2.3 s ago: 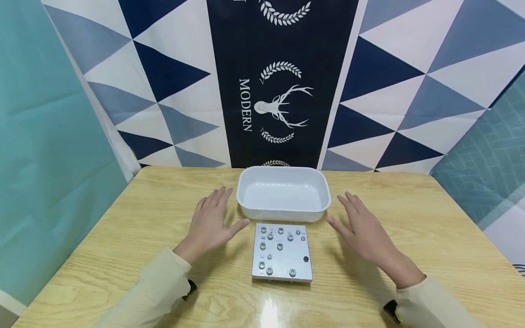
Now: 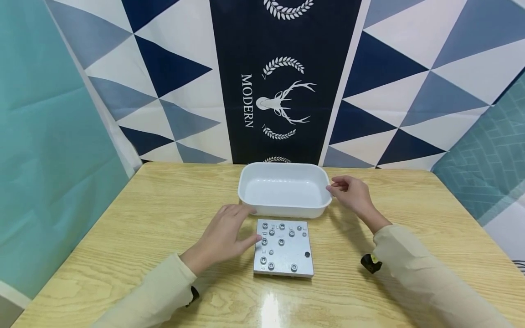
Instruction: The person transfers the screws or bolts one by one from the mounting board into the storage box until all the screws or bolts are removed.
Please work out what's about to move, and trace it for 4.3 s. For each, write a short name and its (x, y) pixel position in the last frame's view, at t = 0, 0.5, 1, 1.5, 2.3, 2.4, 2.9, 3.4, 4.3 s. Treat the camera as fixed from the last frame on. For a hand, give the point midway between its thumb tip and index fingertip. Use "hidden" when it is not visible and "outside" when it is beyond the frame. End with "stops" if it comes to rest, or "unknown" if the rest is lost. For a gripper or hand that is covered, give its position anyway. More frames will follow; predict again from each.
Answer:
left hand: (267, 224) (267, 240) (271, 254) (274, 262) stops

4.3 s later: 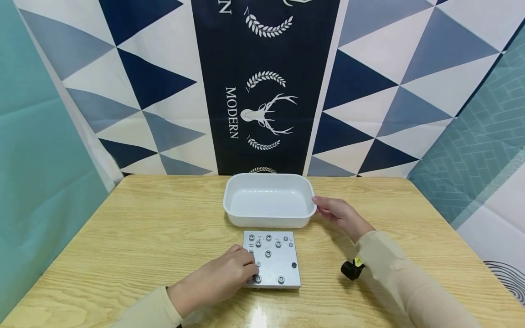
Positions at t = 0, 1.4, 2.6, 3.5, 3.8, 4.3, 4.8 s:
long silver socket-head bolt: hidden hidden hidden (256, 190) (258, 185) (265, 180) (265, 181)
left hand: (260, 274) (261, 269) (266, 222) (267, 187) (269, 181) (275, 179) (277, 182)

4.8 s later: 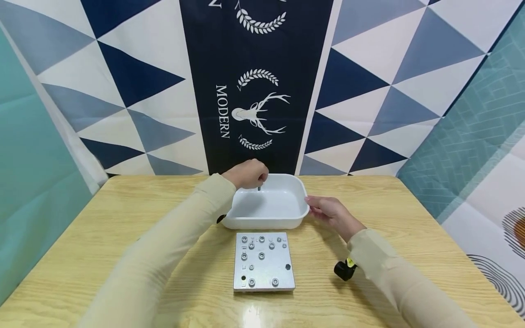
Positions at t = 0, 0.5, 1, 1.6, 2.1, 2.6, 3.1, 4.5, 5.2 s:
long silver socket-head bolt: (259, 187) (242, 208) stops
left hand: (270, 183) (271, 188) (267, 197) (263, 221) (260, 240) (260, 256) (257, 260) (258, 258) (257, 256)

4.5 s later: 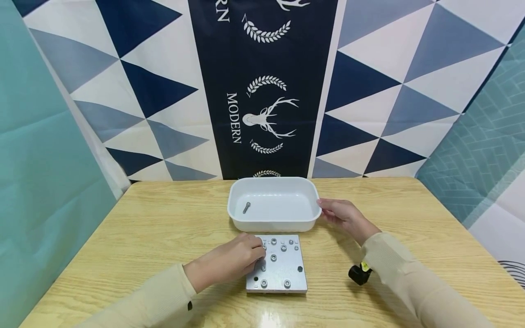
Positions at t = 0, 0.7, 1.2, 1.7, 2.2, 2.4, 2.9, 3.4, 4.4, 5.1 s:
short silver socket-head bolt: hidden (258, 259) (259, 247) (259, 236) (262, 219) (258, 215) (257, 207) (257, 201) (269, 188) (285, 185)
left hand: (268, 259) (268, 256) (268, 245) (267, 233) (270, 217) (267, 212) (267, 205) (264, 198) (272, 185) (284, 183)

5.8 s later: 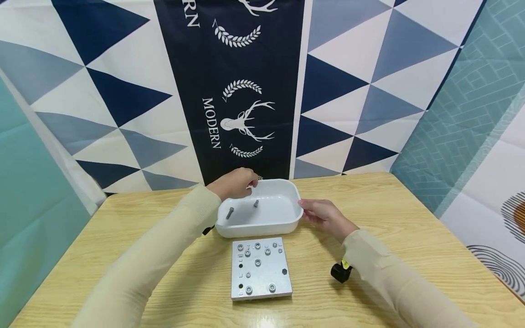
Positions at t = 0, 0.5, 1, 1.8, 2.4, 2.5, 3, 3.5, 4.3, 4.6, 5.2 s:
left hand: (262, 190) (254, 204) (252, 224) (253, 252) (257, 272) stops

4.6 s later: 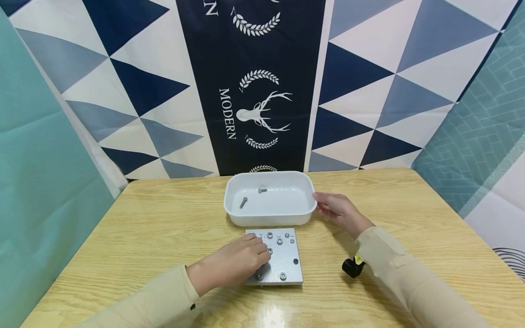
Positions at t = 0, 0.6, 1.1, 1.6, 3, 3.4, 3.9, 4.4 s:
small thin silver bolt: hidden hidden hidden (261, 258) (253, 198) (258, 189) (259, 180) (268, 180)
left hand: (272, 261) (271, 261) (272, 259) (269, 254) (262, 195) (266, 185) (267, 177) (276, 178)

